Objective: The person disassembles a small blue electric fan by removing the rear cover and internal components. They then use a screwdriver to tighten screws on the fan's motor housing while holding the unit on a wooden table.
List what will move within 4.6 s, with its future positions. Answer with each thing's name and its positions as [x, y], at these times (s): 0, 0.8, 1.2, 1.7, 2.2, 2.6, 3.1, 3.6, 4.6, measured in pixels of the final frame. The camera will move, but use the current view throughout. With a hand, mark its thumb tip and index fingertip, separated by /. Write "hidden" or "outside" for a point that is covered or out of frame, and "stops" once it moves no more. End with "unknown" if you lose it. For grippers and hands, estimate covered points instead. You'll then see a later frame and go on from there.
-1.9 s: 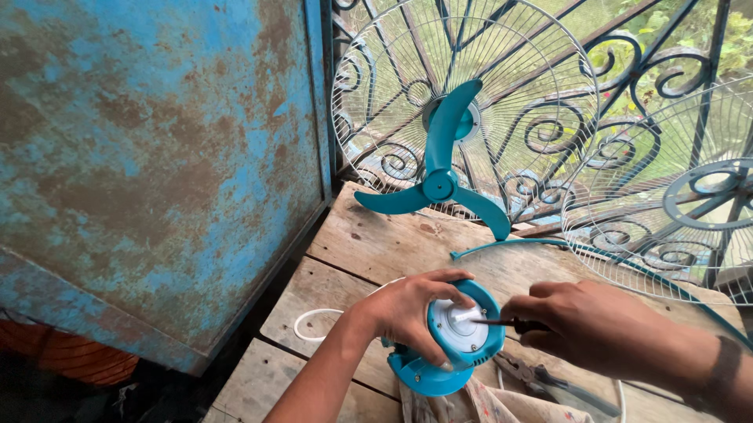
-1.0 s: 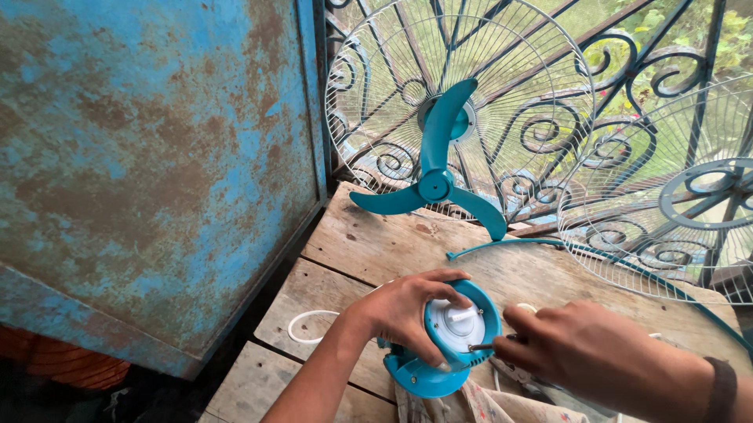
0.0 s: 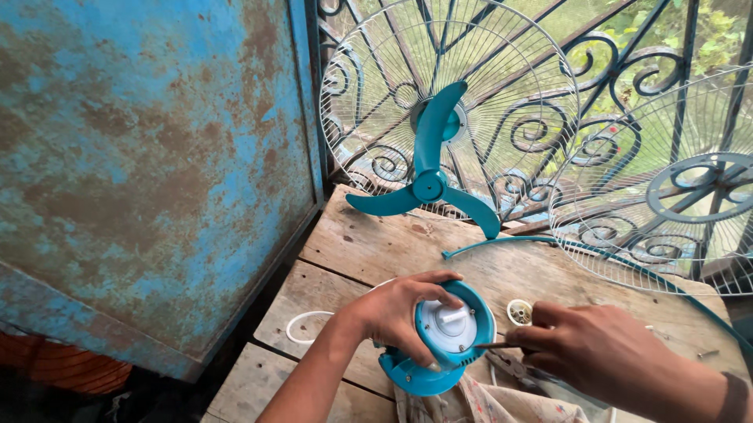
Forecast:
black-handled screwdriver: [521, 344] [507, 337] [509, 336] [509, 334] [509, 334] [510, 335] [501, 352] [530, 376] [506, 348]
left hand: [421, 368]/[457, 310] [426, 369]/[463, 315] [423, 366]/[462, 312] [425, 366]/[463, 312] [423, 365]/[461, 310] [425, 366]/[462, 312] [433, 369]/[469, 317] stops
right hand: [528, 367]/[511, 344] [526, 357]/[507, 340] [528, 356]/[504, 339] [530, 355]/[503, 337] [530, 353]/[504, 336] [529, 355]/[505, 338] [518, 369]/[529, 358] [521, 361]/[518, 383] [523, 376]/[515, 355]

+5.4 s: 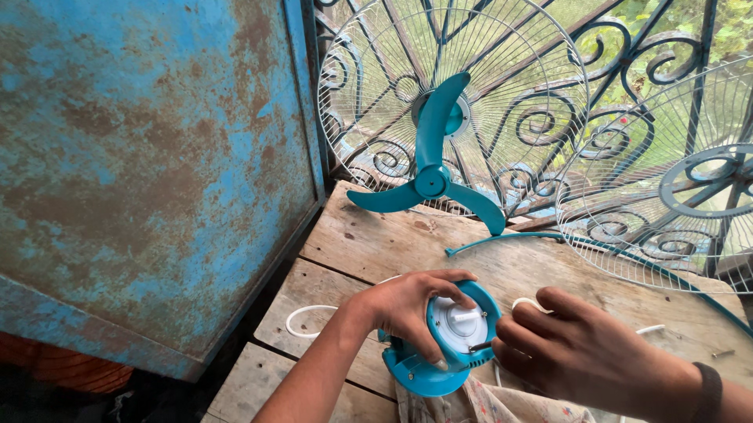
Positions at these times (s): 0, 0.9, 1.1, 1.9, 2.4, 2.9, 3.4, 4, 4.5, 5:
black-handled screwdriver: [499, 343] [497, 344] [500, 347] [520, 330] [510, 332] [498, 351] [527, 364] [509, 339] [488, 337] [483, 333]
right hand: [527, 368]/[513, 349] [534, 371]/[513, 351] [538, 373]/[509, 340] [540, 348]/[503, 331] [529, 353]/[507, 336] [523, 370]/[525, 356] [506, 343]/[510, 371] [526, 354]/[503, 337] [518, 358]/[505, 341] [512, 348]/[497, 330]

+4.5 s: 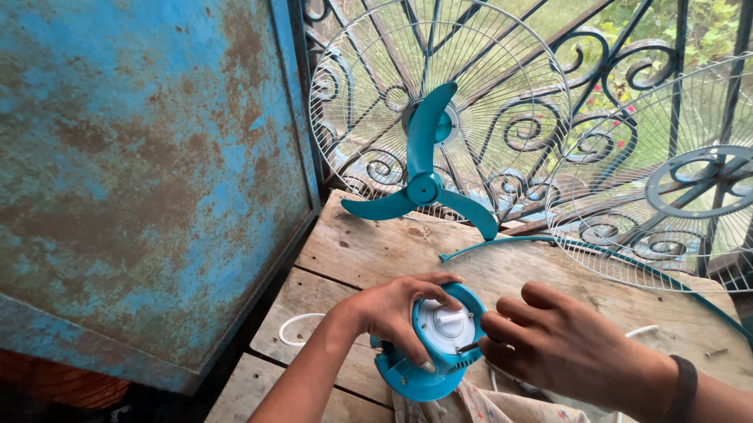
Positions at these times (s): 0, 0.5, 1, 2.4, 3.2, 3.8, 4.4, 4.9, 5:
black-handled screwdriver: [482, 343] [477, 340] [478, 339] [503, 320] [509, 298] [502, 302] [515, 300] stops
right hand: [512, 363]/[499, 347] [505, 353]/[490, 336] [507, 354]/[491, 336] [508, 336]/[502, 328] [523, 318]/[503, 310] [516, 325]/[513, 311] [519, 302]/[512, 279] [517, 312]/[514, 291] [508, 307]/[525, 293]

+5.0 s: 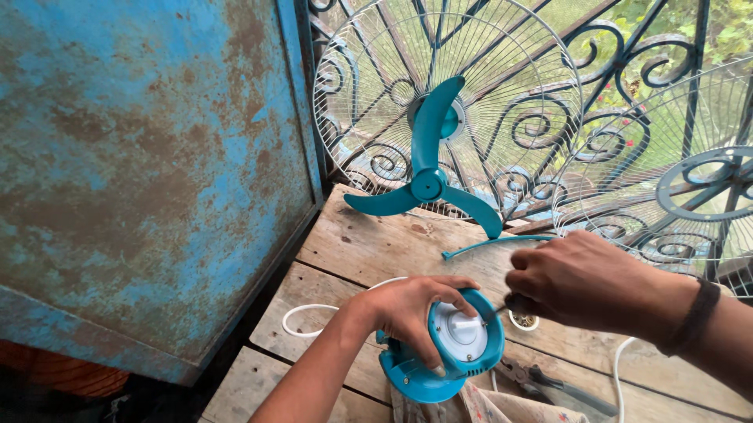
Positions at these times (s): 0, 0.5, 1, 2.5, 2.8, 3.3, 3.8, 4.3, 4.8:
black-handled screwdriver: [518, 303] [526, 300] [526, 302] [526, 311] [524, 314] [522, 313] [526, 322] [535, 331] [509, 315]
blue fan motor housing with base: [451, 341] [450, 341] [449, 339] [451, 340] [450, 343] [446, 351] [442, 349] [441, 346] [436, 331]
left hand: [426, 370]/[471, 320] [425, 370]/[469, 320] [424, 370]/[467, 318] [426, 369]/[470, 320] [426, 369]/[471, 320] [421, 385]/[466, 328] [421, 384]/[460, 325] [413, 391]/[455, 327] [422, 372]/[446, 313]
right hand: [514, 308]/[532, 294] [531, 311]/[522, 293] [529, 315]/[519, 299] [534, 320]/[531, 298] [527, 320]/[544, 308] [525, 324]/[516, 306] [530, 339]/[518, 316] [545, 349]/[528, 327] [516, 331]/[500, 310]

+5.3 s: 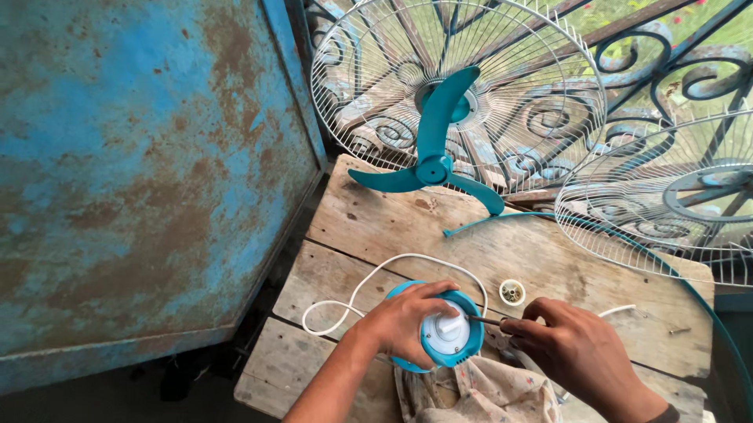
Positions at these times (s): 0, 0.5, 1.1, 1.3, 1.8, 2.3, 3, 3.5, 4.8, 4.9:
black-handled screwdriver: [512, 327] [513, 327] [506, 325] [505, 326] [506, 324] [507, 321] [515, 340] [506, 336] [514, 342] [514, 342]
blue fan motor housing with base: [440, 328] [441, 330] [442, 329] [441, 328] [446, 328] [448, 331] [451, 335] stops
left hand: [429, 365]/[452, 315] [429, 368]/[454, 317] [431, 366]/[454, 318] [429, 365]/[452, 315] [435, 366]/[458, 318] [434, 371]/[461, 324] [437, 379]/[463, 329] stops
right hand: [515, 344]/[504, 323] [523, 347]/[507, 324] [510, 335]/[504, 324] [504, 333]/[518, 329] [510, 332]/[516, 320] [505, 333]/[511, 318] [525, 361]/[508, 335] [519, 352]/[509, 329] [524, 360]/[502, 336] [525, 361]/[503, 336]

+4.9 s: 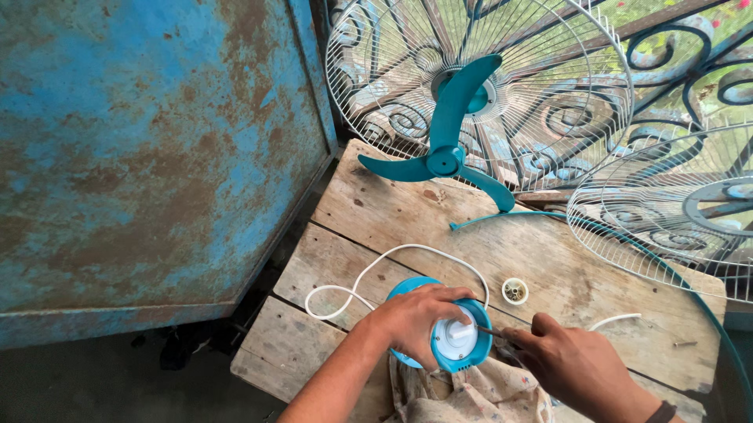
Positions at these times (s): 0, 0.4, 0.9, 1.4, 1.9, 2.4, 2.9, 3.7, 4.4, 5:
black-handled screwdriver: [512, 338] [511, 339] [515, 366] [517, 333] [513, 331] [512, 328] [512, 328] [525, 363] [524, 331] [516, 332]
right hand: [521, 358]/[501, 331] [516, 360]/[496, 335] [522, 339]/[511, 332] [530, 351]/[495, 327] [531, 352]/[495, 326] [529, 351]/[492, 322] [529, 352]/[496, 322] [519, 365]/[510, 348] [527, 350]/[502, 325] [514, 346]/[508, 332]

